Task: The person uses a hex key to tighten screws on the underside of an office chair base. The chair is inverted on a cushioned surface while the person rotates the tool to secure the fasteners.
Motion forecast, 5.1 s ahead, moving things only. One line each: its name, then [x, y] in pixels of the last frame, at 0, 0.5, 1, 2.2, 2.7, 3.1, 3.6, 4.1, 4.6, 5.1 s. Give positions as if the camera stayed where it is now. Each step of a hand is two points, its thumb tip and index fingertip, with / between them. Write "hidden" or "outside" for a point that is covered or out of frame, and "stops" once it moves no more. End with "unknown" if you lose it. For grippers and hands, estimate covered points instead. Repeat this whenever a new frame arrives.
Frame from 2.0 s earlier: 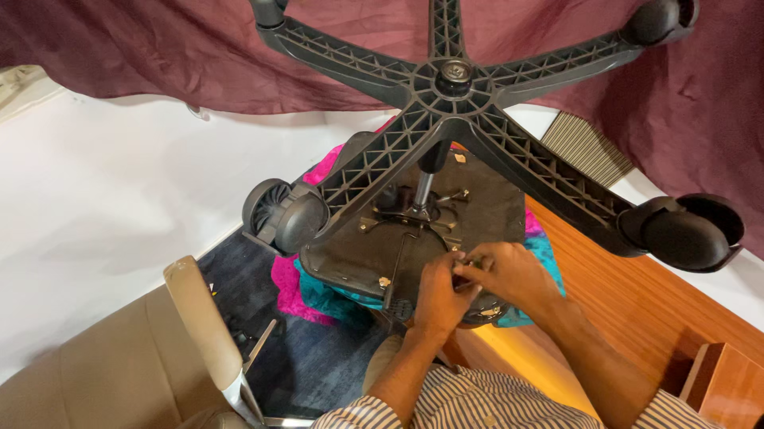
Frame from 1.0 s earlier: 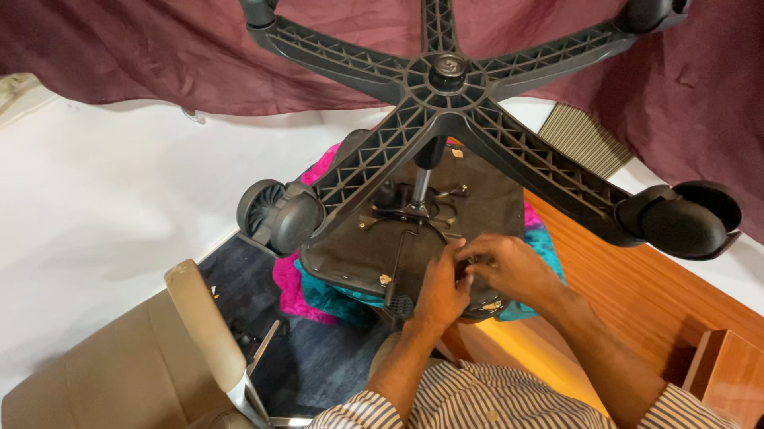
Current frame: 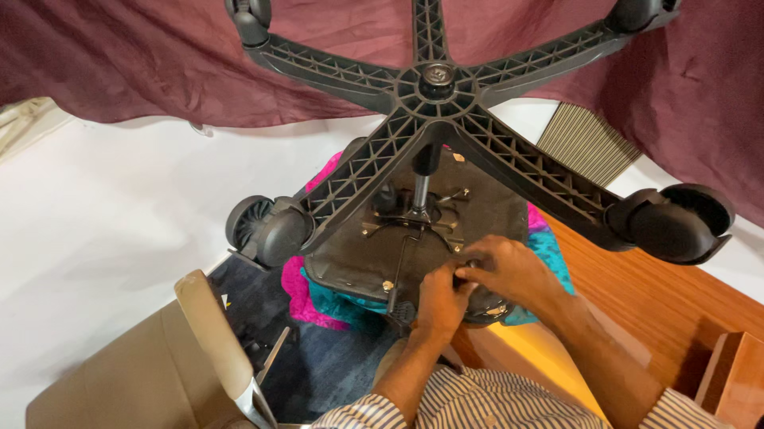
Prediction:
right hand: [463, 273]/[467, 254] [464, 279]/[455, 261] [468, 274]/[476, 262] [467, 272]/[475, 258] [468, 274]/[459, 254] [468, 277]/[455, 255] [465, 274]/[466, 259] [479, 279]/[464, 265] [463, 277]/[457, 258] [463, 275]/[463, 262]

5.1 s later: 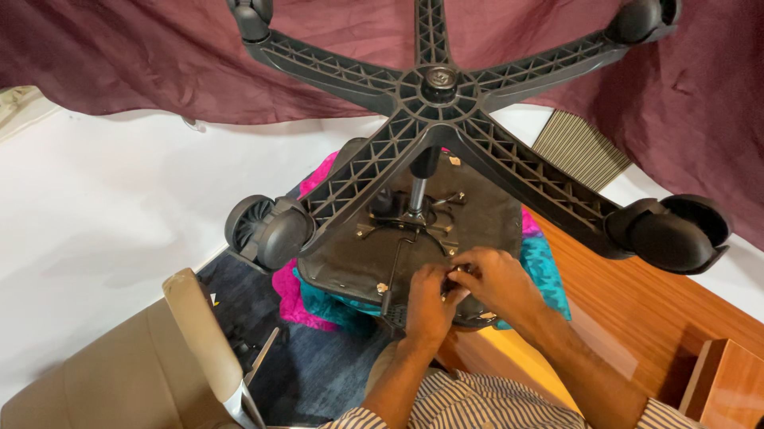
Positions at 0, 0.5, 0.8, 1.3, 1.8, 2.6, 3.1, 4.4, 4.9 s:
right hand: [459, 278]/[458, 264] [459, 279]/[443, 265] [456, 274]/[453, 261] [456, 281]/[443, 258] [453, 278]/[456, 267] [457, 281]/[450, 269] [446, 284]/[435, 264] [451, 285]/[439, 271] [450, 295]/[440, 279]

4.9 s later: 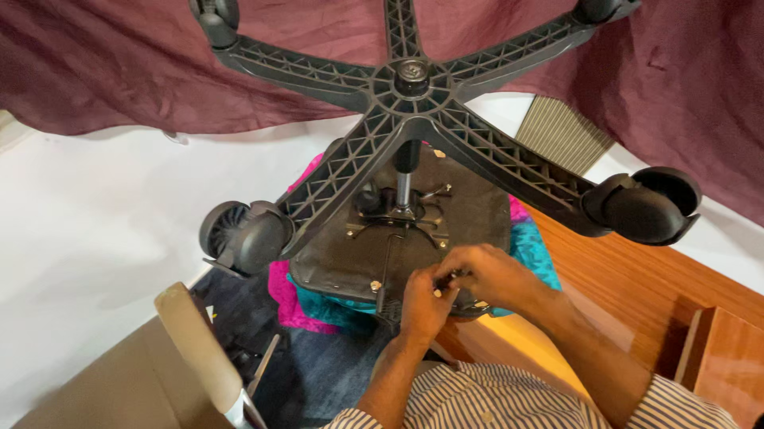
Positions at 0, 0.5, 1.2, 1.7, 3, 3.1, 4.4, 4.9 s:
black office chair with wheeled base: [406, 161] [406, 161] [406, 161] [406, 161] [406, 161] [406, 161] [414, 160] [433, 155]
left hand: [460, 284]/[454, 273] [457, 284]/[450, 271] [471, 286]/[454, 255] [462, 278]/[452, 254] [465, 286]/[452, 263] [464, 283]/[454, 266] [417, 290]/[402, 278] [420, 294]/[414, 276]
right hand: [446, 289]/[435, 273] [445, 272]/[457, 267] [454, 277]/[451, 261] [452, 279]/[450, 256] [453, 281]/[454, 267] [453, 284]/[453, 266] [445, 291]/[439, 267] [450, 280]/[446, 253]

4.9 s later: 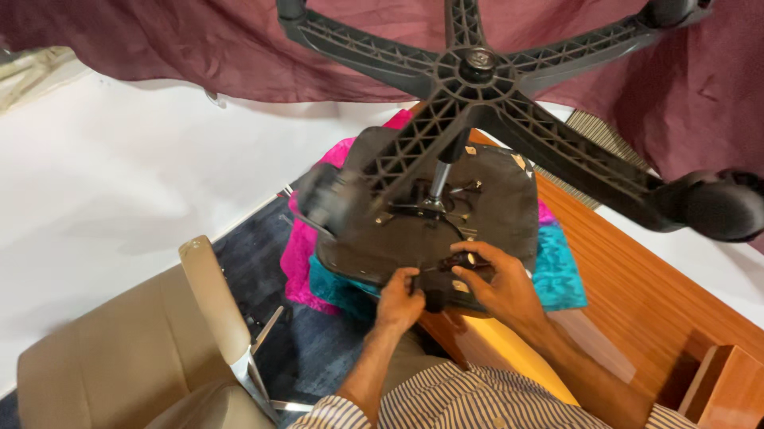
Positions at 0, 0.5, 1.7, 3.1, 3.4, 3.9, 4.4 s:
black office chair with wheeled base: [451, 150] [454, 153] [430, 151] [426, 147] [426, 147] [423, 146] [416, 149]
dark-handled hex driver: [460, 261] hidden [442, 277] hidden [463, 264] [508, 261] [460, 257]
left hand: [419, 291]/[415, 273] [433, 312]/[428, 279] [424, 316]/[417, 283] [436, 326]/[430, 299] [434, 326]/[432, 296] stops
right hand: [455, 272]/[453, 246] [460, 275]/[455, 264] [427, 282]/[427, 279] [424, 289]/[419, 244] [466, 280]/[459, 248] [504, 269]/[525, 237] [448, 263]/[449, 232]

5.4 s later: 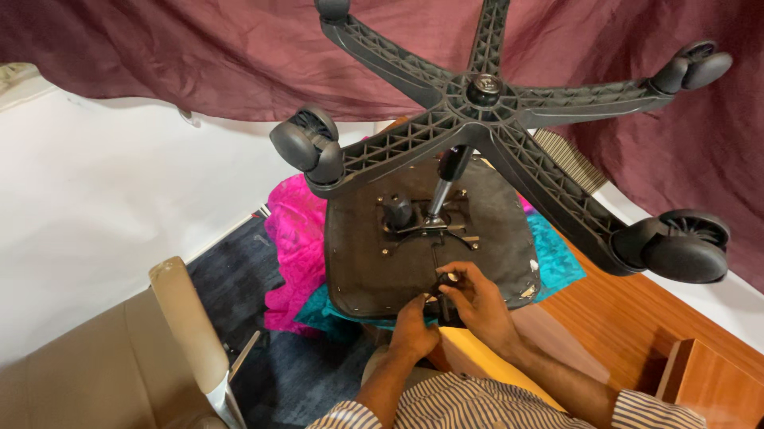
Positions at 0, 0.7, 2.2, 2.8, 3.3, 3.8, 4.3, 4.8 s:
left hand: [433, 323]/[427, 294] [428, 328]/[426, 293] [442, 307]/[429, 289] [460, 289]/[450, 273] [460, 287]/[447, 273] [454, 286]/[452, 270] [455, 280]/[455, 264] [460, 281]/[449, 264]
right hand: [444, 289]/[444, 270] [454, 287]/[455, 269] [436, 281]/[427, 260] [447, 283]/[451, 272] [446, 276]/[454, 273] [439, 284]/[433, 265] [444, 276]/[436, 260] [449, 271]/[458, 266]

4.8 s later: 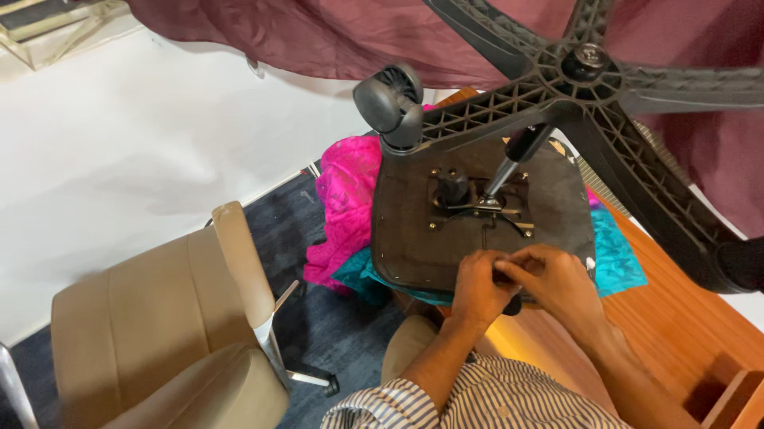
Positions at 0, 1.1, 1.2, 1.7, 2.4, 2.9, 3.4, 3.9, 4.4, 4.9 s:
dark-handled hex driver: [504, 273] [494, 277] [496, 280] [506, 283] [508, 284] [496, 277] [479, 296] [489, 276] stops
left hand: [515, 283]/[504, 262] [481, 294]/[476, 276] [480, 301]/[473, 284] [478, 308]/[476, 284] [480, 313]/[473, 281] [474, 314]/[471, 286] [479, 310]/[475, 290] [495, 287]/[482, 269] [508, 284]/[498, 270] [504, 285]/[495, 272]
right hand: [506, 270]/[515, 266] [485, 279]/[488, 263] [488, 283]/[492, 271] [496, 285]/[502, 278] [497, 285]/[504, 277] [491, 268]/[505, 262] [482, 296]/[475, 290] [494, 285]/[490, 266] [500, 268]/[490, 258] [500, 276]/[486, 263]

